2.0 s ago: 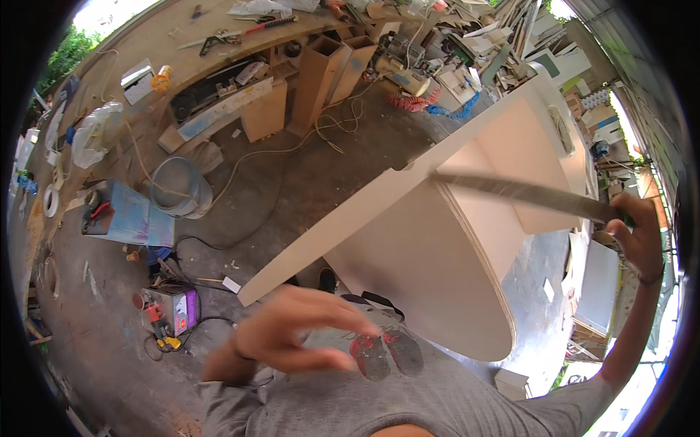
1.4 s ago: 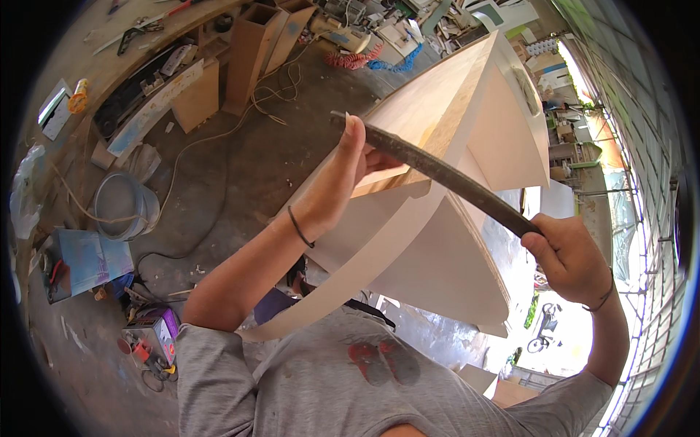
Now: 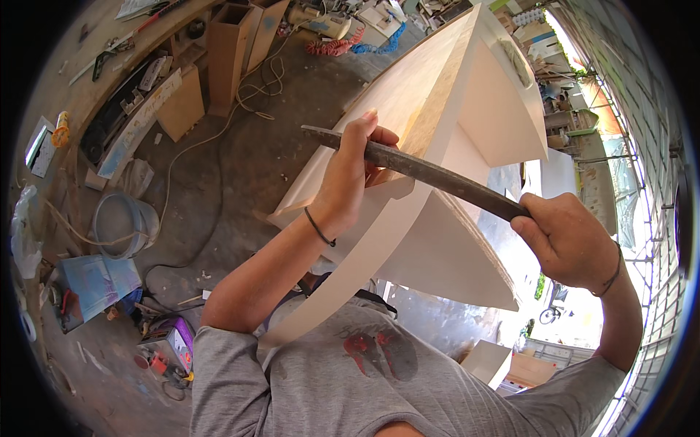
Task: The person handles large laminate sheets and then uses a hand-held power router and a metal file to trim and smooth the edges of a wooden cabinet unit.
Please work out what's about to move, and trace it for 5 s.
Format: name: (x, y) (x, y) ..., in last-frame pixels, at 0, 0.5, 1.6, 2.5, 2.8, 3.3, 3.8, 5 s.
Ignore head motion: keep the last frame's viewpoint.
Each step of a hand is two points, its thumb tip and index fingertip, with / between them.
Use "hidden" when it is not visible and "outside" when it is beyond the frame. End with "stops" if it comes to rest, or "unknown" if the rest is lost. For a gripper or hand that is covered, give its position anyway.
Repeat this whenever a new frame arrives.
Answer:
metal file with green handle: (443, 179) (440, 179) (478, 141) (500, 149) (469, 174) (450, 172) (464, 155) (425, 202)
left hand: (363, 112)/(393, 144) (363, 120)/(387, 142) (265, 97)/(309, 100) (318, 146)/(330, 145) (263, 171)/(292, 137) (317, 136)/(337, 141) (312, 116)/(328, 125) (307, 165)/(312, 164)
right hand: (519, 224)/(531, 232) (517, 224)/(532, 229) (549, 192)/(552, 189) (571, 199)/(574, 198) (540, 192)/(551, 191) (522, 192)/(539, 189) (530, 182)/(541, 180) (478, 230)/(498, 218)

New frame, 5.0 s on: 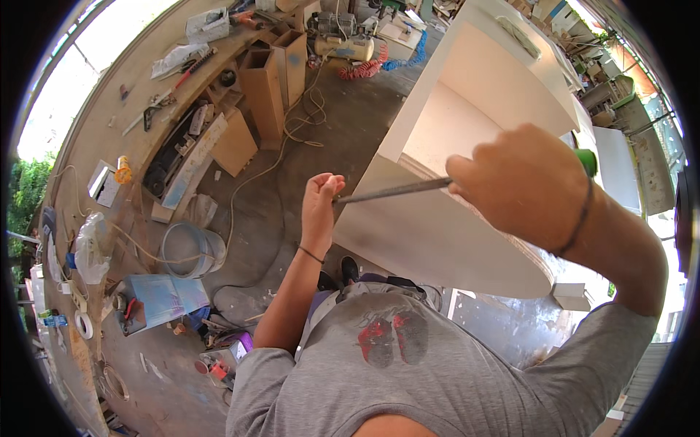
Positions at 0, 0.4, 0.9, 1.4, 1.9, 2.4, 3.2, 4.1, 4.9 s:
metal file with green handle: (424, 186) (499, 219) (495, 220) (633, 222) (533, 360) (410, 270) (354, 172) (313, 289) (397, 381)
left hand: (326, 174)/(334, 174) (375, 174)/(373, 153) (363, 170)/(367, 164) (320, 124)/(322, 110) (381, 154)/(429, 151) (374, 123)/(477, 217) (384, 155)/(390, 208) (405, 119)/(410, 151) (446, 36)/(460, 34)
right hand: (462, 196)/(485, 182) (556, 234)/(575, 226) (565, 250)/(589, 237) (596, 316)/(582, 320) (494, 346)/(502, 350) (361, 249)/(391, 287) (344, 138)/(350, 186) (284, 220)/(300, 296) (371, 327)/(408, 386)

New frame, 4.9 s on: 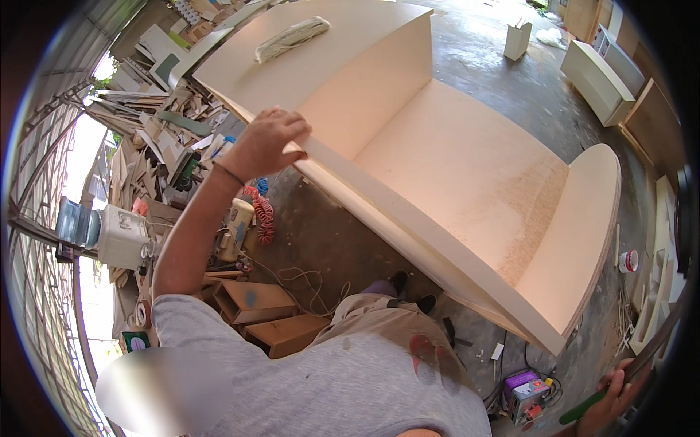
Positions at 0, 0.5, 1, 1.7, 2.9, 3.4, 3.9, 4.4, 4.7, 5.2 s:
metal file with green handle: (643, 358) (602, 395) (506, 341) (482, 309) (486, 299) (495, 305) (507, 322) (517, 345) (526, 321) (538, 338)
left hand: (303, 154)/(304, 133) (298, 153)/(303, 125) (592, 231)/(569, 250) (499, 241)/(486, 280) (493, 251)/(488, 276) (502, 255)/(498, 282) (519, 266)/(515, 292) (534, 285)/(528, 306) (540, 270)/(532, 290) (551, 285)/(543, 301)
right hand: (623, 366)/(645, 347) (602, 386)/(624, 363) (516, 372)/(511, 429) (475, 317)/(514, 363) (483, 291)/(517, 333) (495, 302)/(526, 347) (513, 318)/(536, 372) (525, 346)/(542, 399) (537, 322)/(553, 368) (551, 330)/(569, 374)

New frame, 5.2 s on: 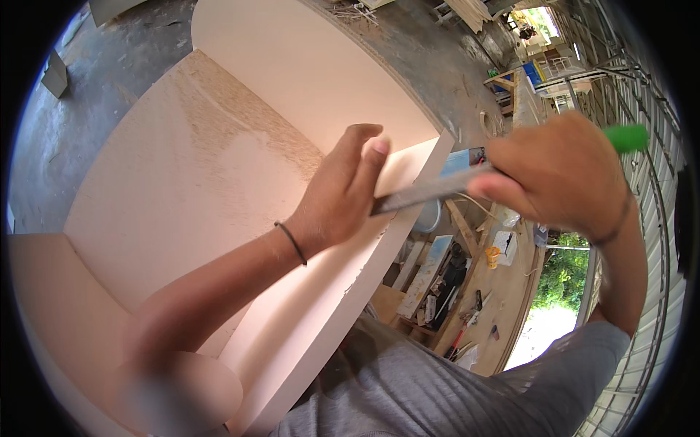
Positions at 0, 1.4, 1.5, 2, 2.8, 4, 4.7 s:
metal file with green handle: (454, 184) (448, 148) (452, 151) (456, 144) (445, 135) (471, 141) (452, 146)
left hand: (381, 140)/(375, 140) (391, 114)/(356, 80) (393, 117)/(358, 81) (408, 119)/(368, 71) (398, 111)/(362, 62) (397, 153)/(402, 154) (394, 186)/(387, 160)
right hand: (479, 190)/(513, 168) (472, 151)/(507, 146) (474, 154)/(509, 149) (476, 152)/(511, 145) (460, 138)/(499, 133) (499, 147)/(539, 149) (477, 151)/(512, 143)

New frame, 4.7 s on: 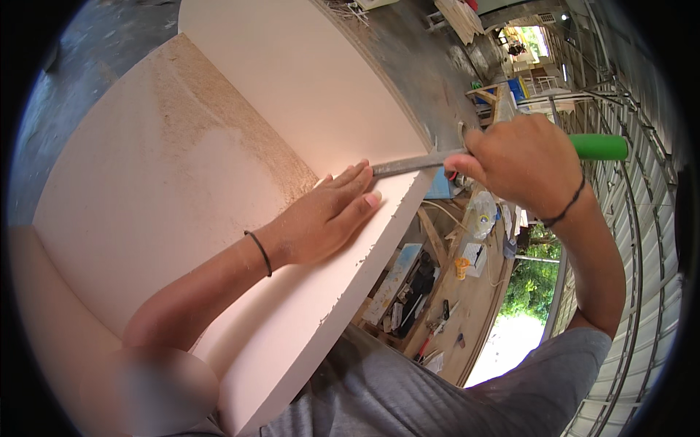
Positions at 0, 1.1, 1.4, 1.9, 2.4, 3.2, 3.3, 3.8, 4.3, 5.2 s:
metal file with green handle: (435, 161) (430, 160) (447, 145) (426, 160) (537, 96) (512, 202) (521, 208) (424, 321) (437, 273) (450, 199)
left hand: (371, 199)/(364, 168) (359, 201)/(353, 168) (363, 178)/(362, 152) (363, 197)/(358, 170) (374, 184)/(362, 162) (405, 294)/(447, 249) (426, 261)/(472, 211) (325, 265)/(319, 200) (350, 231)/(338, 163) unknown
right hand: (462, 168)/(499, 162) (450, 169)/(489, 163) (471, 155)/(509, 152) (444, 167)/(483, 159) (573, 140)/(565, 167) (520, 243)/(497, 245) (529, 241)/(509, 242) (447, 347)/(499, 323) (452, 288)/(509, 267) (468, 205)/(504, 193)

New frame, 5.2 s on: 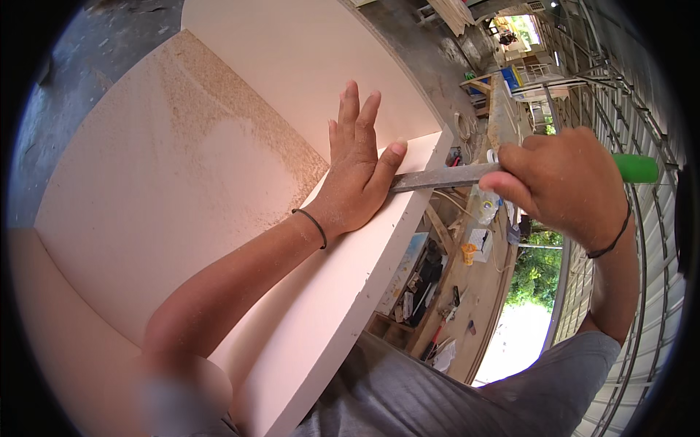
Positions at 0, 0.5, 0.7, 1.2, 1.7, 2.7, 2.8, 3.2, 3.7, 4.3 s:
metal file with green handle: (470, 175) (465, 174) (446, 133) (539, 142) (480, 184) (470, 187) (479, 198) (523, 312) (438, 374) outside
right hand: (488, 178)/(518, 169) (477, 178)/(514, 170) (473, 138)/(502, 137) (559, 191)/(541, 200) (493, 183)/(470, 181) (472, 188)/(461, 168) (481, 208)/(473, 177) (509, 366)/(524, 244) (436, 429)/(444, 367) outside

